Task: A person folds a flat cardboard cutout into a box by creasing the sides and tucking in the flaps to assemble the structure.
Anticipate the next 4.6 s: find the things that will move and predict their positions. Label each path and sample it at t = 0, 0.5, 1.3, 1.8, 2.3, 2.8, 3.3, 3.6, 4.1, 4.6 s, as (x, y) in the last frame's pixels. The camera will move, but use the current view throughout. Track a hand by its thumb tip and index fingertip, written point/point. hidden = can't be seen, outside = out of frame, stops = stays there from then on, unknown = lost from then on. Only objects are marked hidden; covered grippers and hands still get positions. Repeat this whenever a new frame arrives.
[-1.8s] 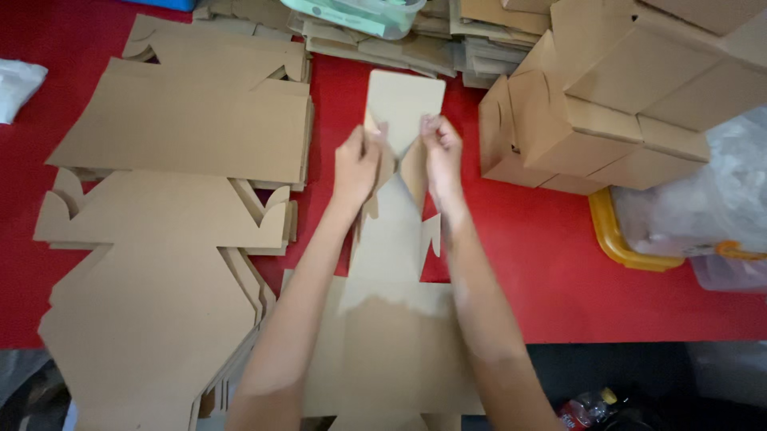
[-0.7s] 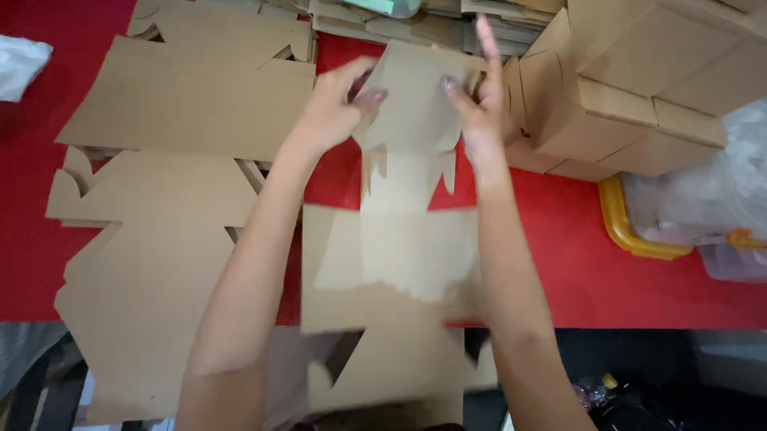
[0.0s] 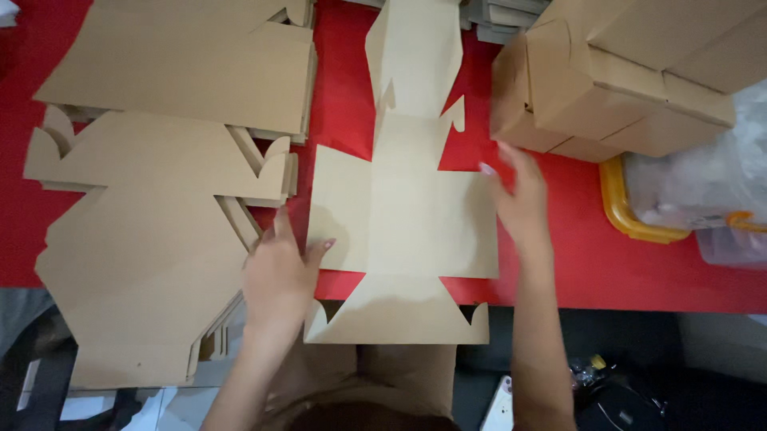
brown cardboard cutout box: (405, 180) (404, 189) (424, 193) (457, 185) (375, 196) (353, 180) (348, 169) (349, 170) (345, 168) (336, 164)
left hand: (328, 240)/(282, 212) (357, 266)/(343, 231) (387, 214)/(388, 191) (459, 273)/(428, 279) (388, 256)/(365, 258) (409, 233)/(406, 241) (416, 231)/(412, 236) (417, 229)/(414, 239) (417, 225)/(418, 235) (398, 224)/(401, 234)
right hand: (483, 167)/(497, 143) (471, 244)/(483, 217) (332, 345)/(344, 324) (416, 415)/(408, 389) (455, 345)/(446, 343) (448, 249)/(453, 261) (446, 248)/(451, 257) (454, 240)/(454, 250) (438, 228)/(442, 226) (452, 237)/(442, 219)

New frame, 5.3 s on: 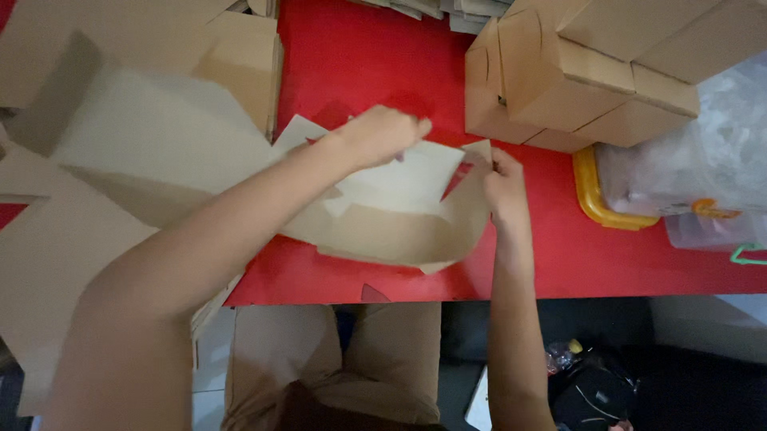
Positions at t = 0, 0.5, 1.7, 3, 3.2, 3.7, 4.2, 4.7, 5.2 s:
brown cardboard cutout box: (318, 210) (316, 240) (319, 241) (314, 246) (317, 244) (313, 213) (278, 207) (266, 201) (286, 173)
left hand: (398, 158)/(414, 133) (404, 189)/(418, 189) (399, 190)/(415, 197) (389, 197)/(434, 182) (387, 195)/(429, 181) (254, 239)/(273, 175) (260, 248)/(260, 255) (273, 246)/(275, 253) (316, 226)/(313, 228)
right hand: (469, 156)/(460, 155) (457, 183)/(445, 182) (450, 185)/(439, 186) (429, 200)/(419, 207) (426, 212)/(421, 219) (419, 182)/(413, 162) (376, 268)/(389, 276) (368, 244)/(376, 255) (353, 233)/(346, 232)

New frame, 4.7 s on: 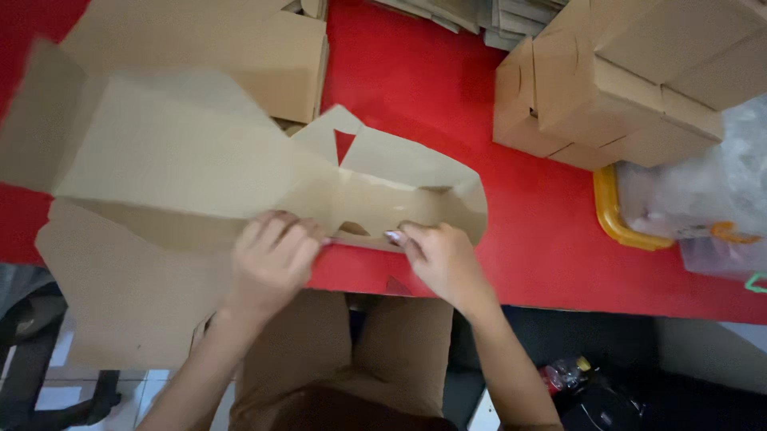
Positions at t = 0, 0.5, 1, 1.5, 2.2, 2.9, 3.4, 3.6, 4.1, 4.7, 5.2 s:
brown cardboard cutout box: (312, 186) (334, 160) (367, 151) (389, 190) (453, 188) (438, 178) (439, 172) (428, 171) (448, 169) (446, 162) (432, 150)
left hand: (316, 228)/(317, 234) (361, 210)/(356, 214) (371, 226)/(375, 220) (376, 193)/(334, 195) (384, 256)/(381, 253) (393, 235)/(396, 237) (394, 225)/(392, 229) (394, 219)/(392, 225) (394, 217)/(393, 224) (402, 210)/(394, 223) (372, 225)/(363, 222)
right hand: (401, 235)/(407, 247) (389, 223)/(382, 222) (397, 212)/(386, 211) (468, 181)/(448, 166) (472, 238)/(480, 260) (447, 238)/(448, 239) (447, 233)/(451, 234) (444, 230)/(449, 233) (454, 239)/(455, 243) (437, 213)/(437, 219) (400, 218)/(417, 176)

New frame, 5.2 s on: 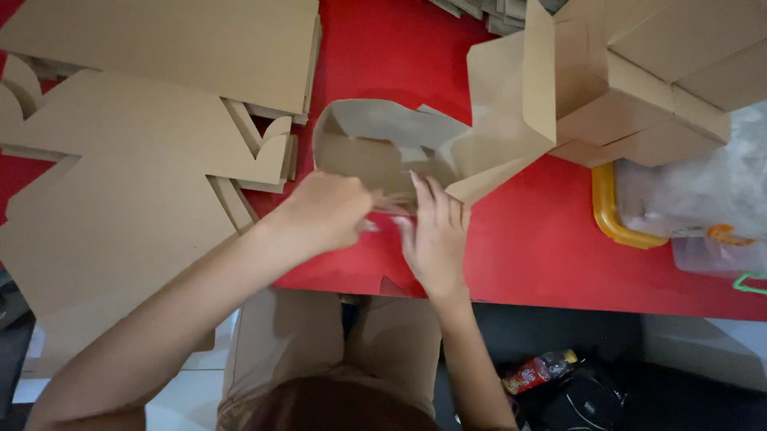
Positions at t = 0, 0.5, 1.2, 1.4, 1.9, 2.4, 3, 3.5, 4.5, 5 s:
brown cardboard cutout box: (431, 146) (409, 142) (391, 142) (379, 150) (401, 186) (417, 177) (438, 195) (433, 230) (418, 223) (440, 216)
left hand: (366, 224)/(357, 221) (345, 220)/(350, 223) (359, 219)/(367, 215) (370, 231)/(382, 224) (381, 263)/(380, 264) (376, 145)/(370, 84) (383, 177)/(392, 131) (369, 270)/(326, 194) (382, 293)/(370, 238) (378, 232)/(376, 151)
right hand: (396, 218)/(415, 174) (391, 225)/(406, 192) (414, 203)/(407, 195) (441, 243)/(442, 226) (423, 231)/(481, 149) (505, 148)/(486, 95) (503, 187)/(499, 137) (502, 268)/(476, 225) (437, 293)/(455, 260) (446, 243)/(515, 162)

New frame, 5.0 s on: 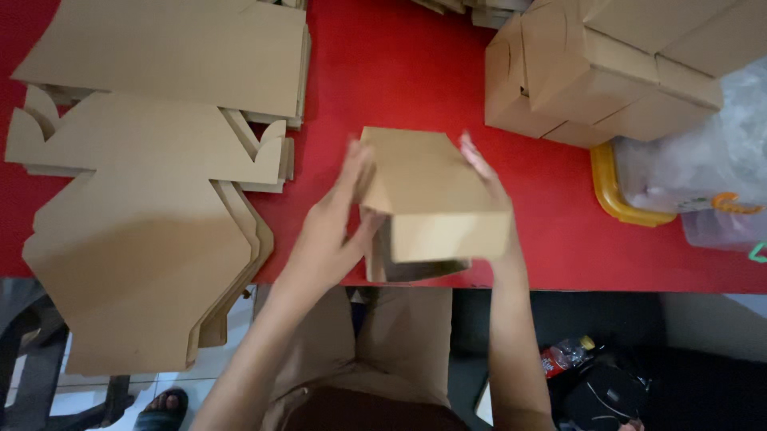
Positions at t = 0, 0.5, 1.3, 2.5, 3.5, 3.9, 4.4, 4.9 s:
brown cardboard cutout box: (429, 204) (435, 198) (410, 214) (412, 223) (394, 193) (396, 198) (392, 198) (381, 196)
left hand: (370, 223)/(361, 145) (369, 204)/(375, 136) (369, 228)/(364, 182) (393, 305)/(386, 220) (379, 242)/(379, 208) (348, 230)/(368, 196) (375, 244)/(376, 202) (366, 159)/(349, 125)
right hand: (440, 231)/(499, 148) (461, 212)/(504, 137) (434, 282)/(461, 184) (447, 292)/(461, 227) (396, 247)/(416, 201) (436, 229)/(426, 196) (421, 170)/(431, 149) (401, 165)/(421, 136)

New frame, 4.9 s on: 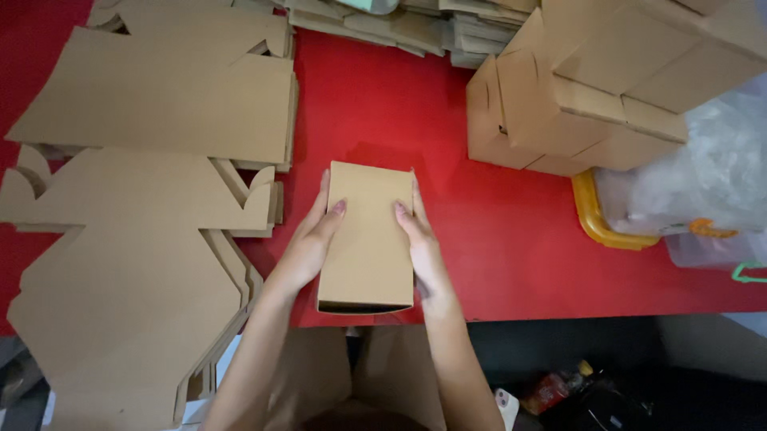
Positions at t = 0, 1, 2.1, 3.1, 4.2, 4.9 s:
brown cardboard cutout box: (368, 237) (513, 263) (404, 42) hidden hidden hidden
flat brown cardboard cutout: (144, 189) (144, 189) (144, 189) (329, 184) (267, 93) (355, 177)
left hand: (351, 206)/(334, 171) (379, 315)/(362, 269) (378, 366)/(384, 349) (266, 309)/(218, 277) (192, 120)/(197, 141) (336, 240)/(337, 217)
right hand: (385, 208)/(405, 177) (581, 306)/(566, 272) outside (393, 242)/(402, 203) unknown

